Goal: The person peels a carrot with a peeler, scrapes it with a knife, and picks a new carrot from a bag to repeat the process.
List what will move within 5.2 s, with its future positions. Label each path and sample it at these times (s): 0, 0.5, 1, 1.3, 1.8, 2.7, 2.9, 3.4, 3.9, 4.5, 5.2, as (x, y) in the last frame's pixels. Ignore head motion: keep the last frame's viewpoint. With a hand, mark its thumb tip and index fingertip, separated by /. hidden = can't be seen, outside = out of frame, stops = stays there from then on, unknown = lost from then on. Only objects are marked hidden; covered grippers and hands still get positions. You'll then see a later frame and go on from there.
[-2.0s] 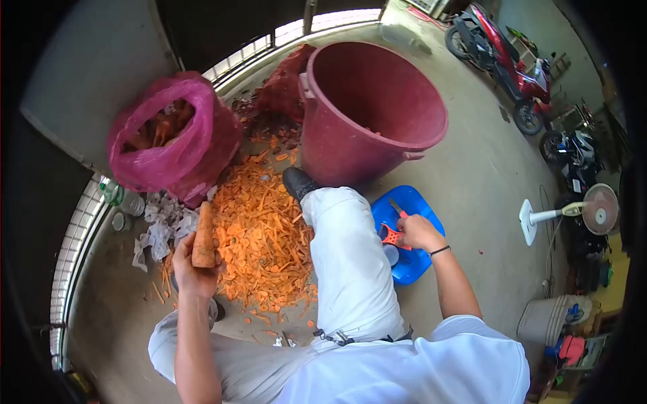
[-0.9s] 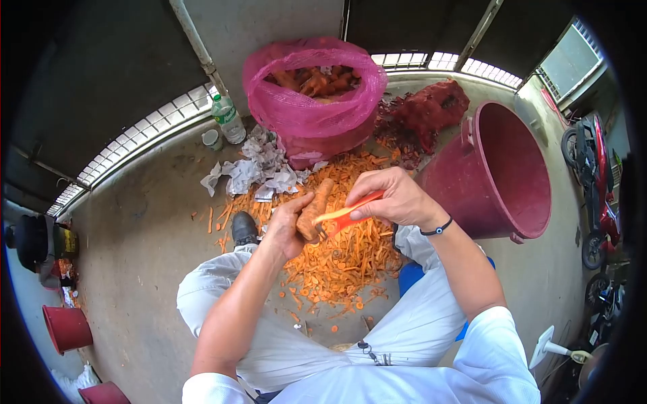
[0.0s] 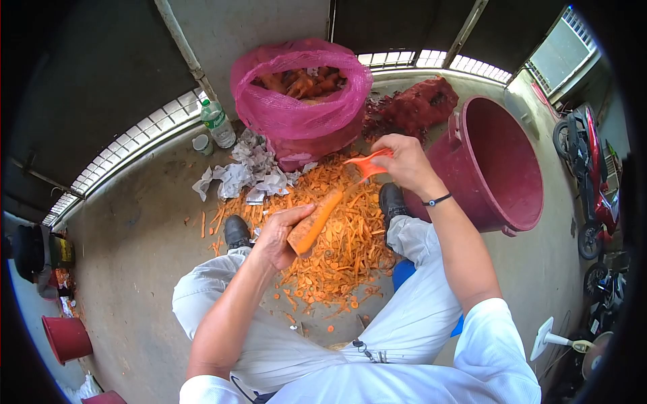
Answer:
carrot: (314, 222) (315, 209) (321, 216) (320, 216) (305, 220) (314, 232) (314, 226) (316, 218) (309, 216) (314, 232) (315, 222)
orange Y-shaped peeler: (367, 165) (330, 216) (332, 220) (330, 221) (366, 170) (355, 184) (372, 161) (334, 220) (360, 177) (338, 207) (331, 218)
right hand: (371, 165)/(370, 156) (339, 216)/(337, 201) (340, 216)/(336, 202) (338, 216)/(334, 206) (372, 167)/(373, 159) (362, 180)/(363, 171) (377, 155)/(380, 147) (339, 215)/(341, 204) (367, 172)/(370, 164) (345, 202)/(347, 193) (340, 212)/(340, 201)

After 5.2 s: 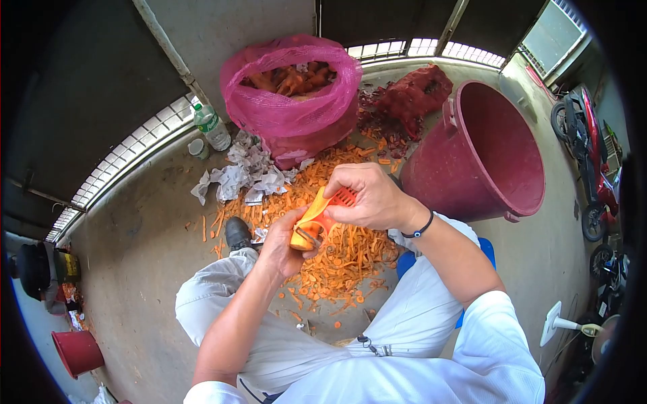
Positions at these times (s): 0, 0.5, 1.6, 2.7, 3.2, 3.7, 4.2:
orange Y-shaped peeler: (325, 214) (380, 148) (329, 204) (327, 201) (322, 218) (343, 178) (319, 222)
right hand: (333, 208)/(333, 196) (382, 142)/(386, 135) (336, 197)/(337, 186) (330, 200)/(333, 190) (327, 213)/(329, 202) (348, 173)/(349, 163) (326, 216)/(327, 203)

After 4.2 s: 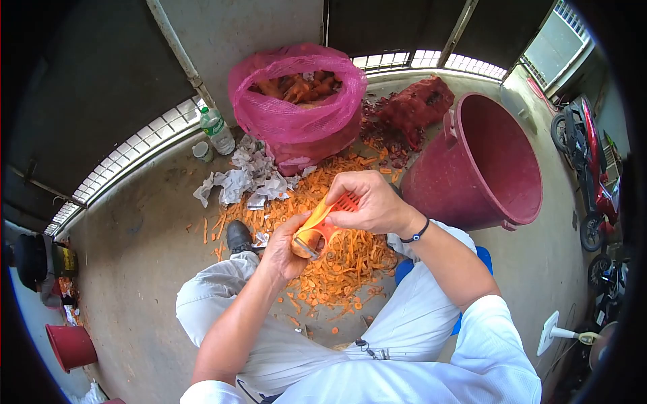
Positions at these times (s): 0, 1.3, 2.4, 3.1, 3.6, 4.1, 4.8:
carrot: (312, 224) (314, 224) (309, 227) (308, 227) (310, 224) (307, 228) (318, 236)
orange Y-shaped peeler: (325, 224) (325, 224) (322, 228) (335, 206) (321, 226) (360, 166) (368, 165)
left hand: (303, 212)/(315, 214) (305, 211)/(314, 213) (301, 214)/(313, 216) (299, 213)/(314, 215) (301, 213)/(316, 215) (298, 213)/(314, 218) (311, 219)/(324, 224)
right hand: (331, 218)/(333, 207) (330, 220)/(332, 207) (324, 225)/(326, 212) (336, 204)/(340, 193) (326, 223)/(329, 209) (365, 162)/(369, 155) (373, 156)/(376, 146)

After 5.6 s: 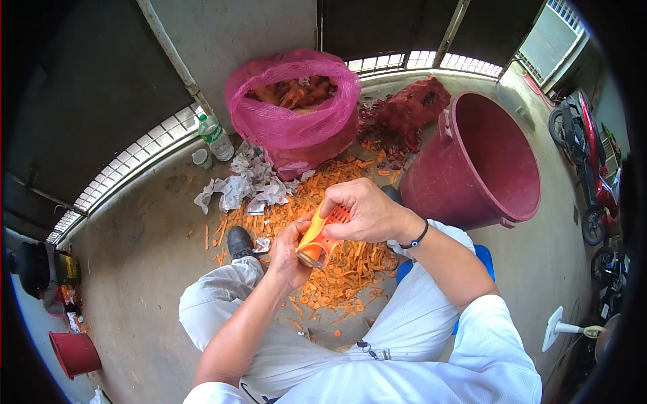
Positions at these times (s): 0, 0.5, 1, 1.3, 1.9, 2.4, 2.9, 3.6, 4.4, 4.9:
carrot: (313, 230) (317, 239) (305, 231) (301, 226) (308, 229) (319, 239) (302, 230) (299, 233) (307, 233) (306, 247)
orange Y-shaped peeler: (325, 233) (349, 183) (356, 166) (362, 161) (321, 231) (351, 182) (388, 155) (454, 294) (460, 303) hidden
red-handled knife: hidden hidden hidden hidden hidden hidden hidden (475, 272) (466, 232) (331, 229)
left hand: (305, 221)/(319, 210) (310, 226)/(324, 215) (294, 216)/(315, 220) (289, 215)/(306, 217) (298, 220)/(312, 220) (311, 224)/(321, 223) (293, 217)/(310, 220) (292, 217)/(303, 215) (309, 228)/(309, 207) (315, 244)/(316, 230)
right hand: (328, 229)/(329, 217) (359, 175)/(360, 168) (359, 159)/(364, 150) (364, 154)/(369, 146) (325, 230)/(326, 218) (358, 174)/(359, 167) (393, 147)/(398, 140) (462, 292)/(463, 290) (462, 241)/(464, 226) (331, 242)/(358, 230)

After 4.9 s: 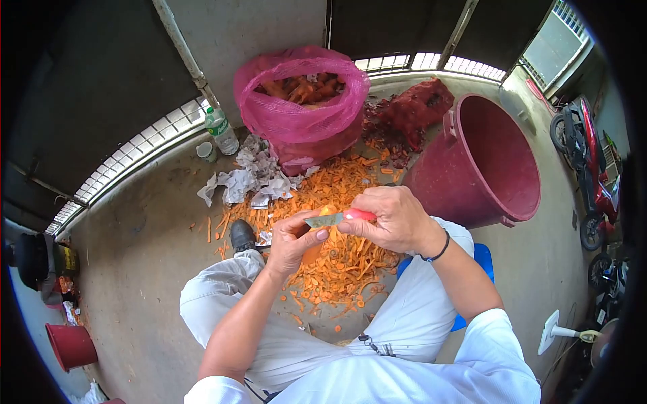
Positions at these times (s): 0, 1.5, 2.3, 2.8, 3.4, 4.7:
carrot: (316, 236) (309, 227) (331, 218) (316, 230) (326, 231) (324, 232)
red-handled knife: (344, 217) (375, 205) (369, 204) (349, 196) (336, 230) (339, 230)
left hand: (326, 233)/(326, 220) (298, 206)/(306, 205) (328, 236)/(323, 210) (323, 227)/(321, 209) (320, 226)/(323, 214) (325, 235)/(329, 222)
right hand: (344, 230)/(368, 220) (351, 225)/(357, 215) (347, 227)/(344, 202) (359, 212)/(354, 197) (344, 243)/(352, 228) (347, 241)/(358, 232)

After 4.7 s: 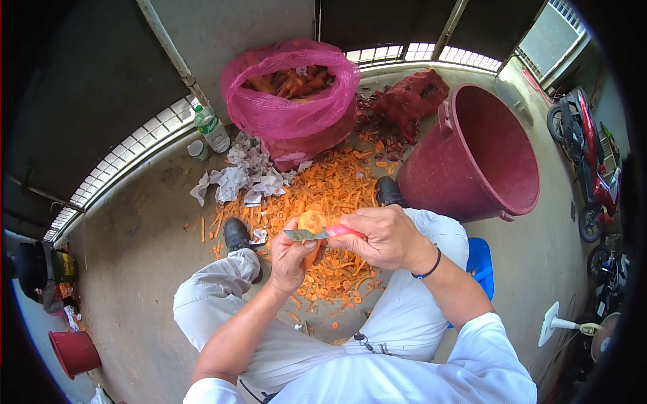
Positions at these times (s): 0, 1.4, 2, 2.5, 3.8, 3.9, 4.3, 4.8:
red-handled knife: (327, 233) (333, 225) (349, 205) (337, 236) (345, 227) (341, 234) (347, 226) (349, 222)
left hand: (312, 238)/(317, 223) (315, 237)/(321, 226) (330, 244)/(329, 219) (327, 246)/(320, 221) (324, 243)/(319, 226) (322, 244)/(318, 227) (333, 257)/(331, 232) (327, 256)/(325, 235)
right hand: (334, 245)/(347, 234) (343, 237)/(353, 226) (356, 218)/(359, 211) (346, 247)/(353, 231) (355, 234)/(359, 223) (349, 244)/(354, 230) (357, 237)/(361, 224) (357, 238)/(362, 228)

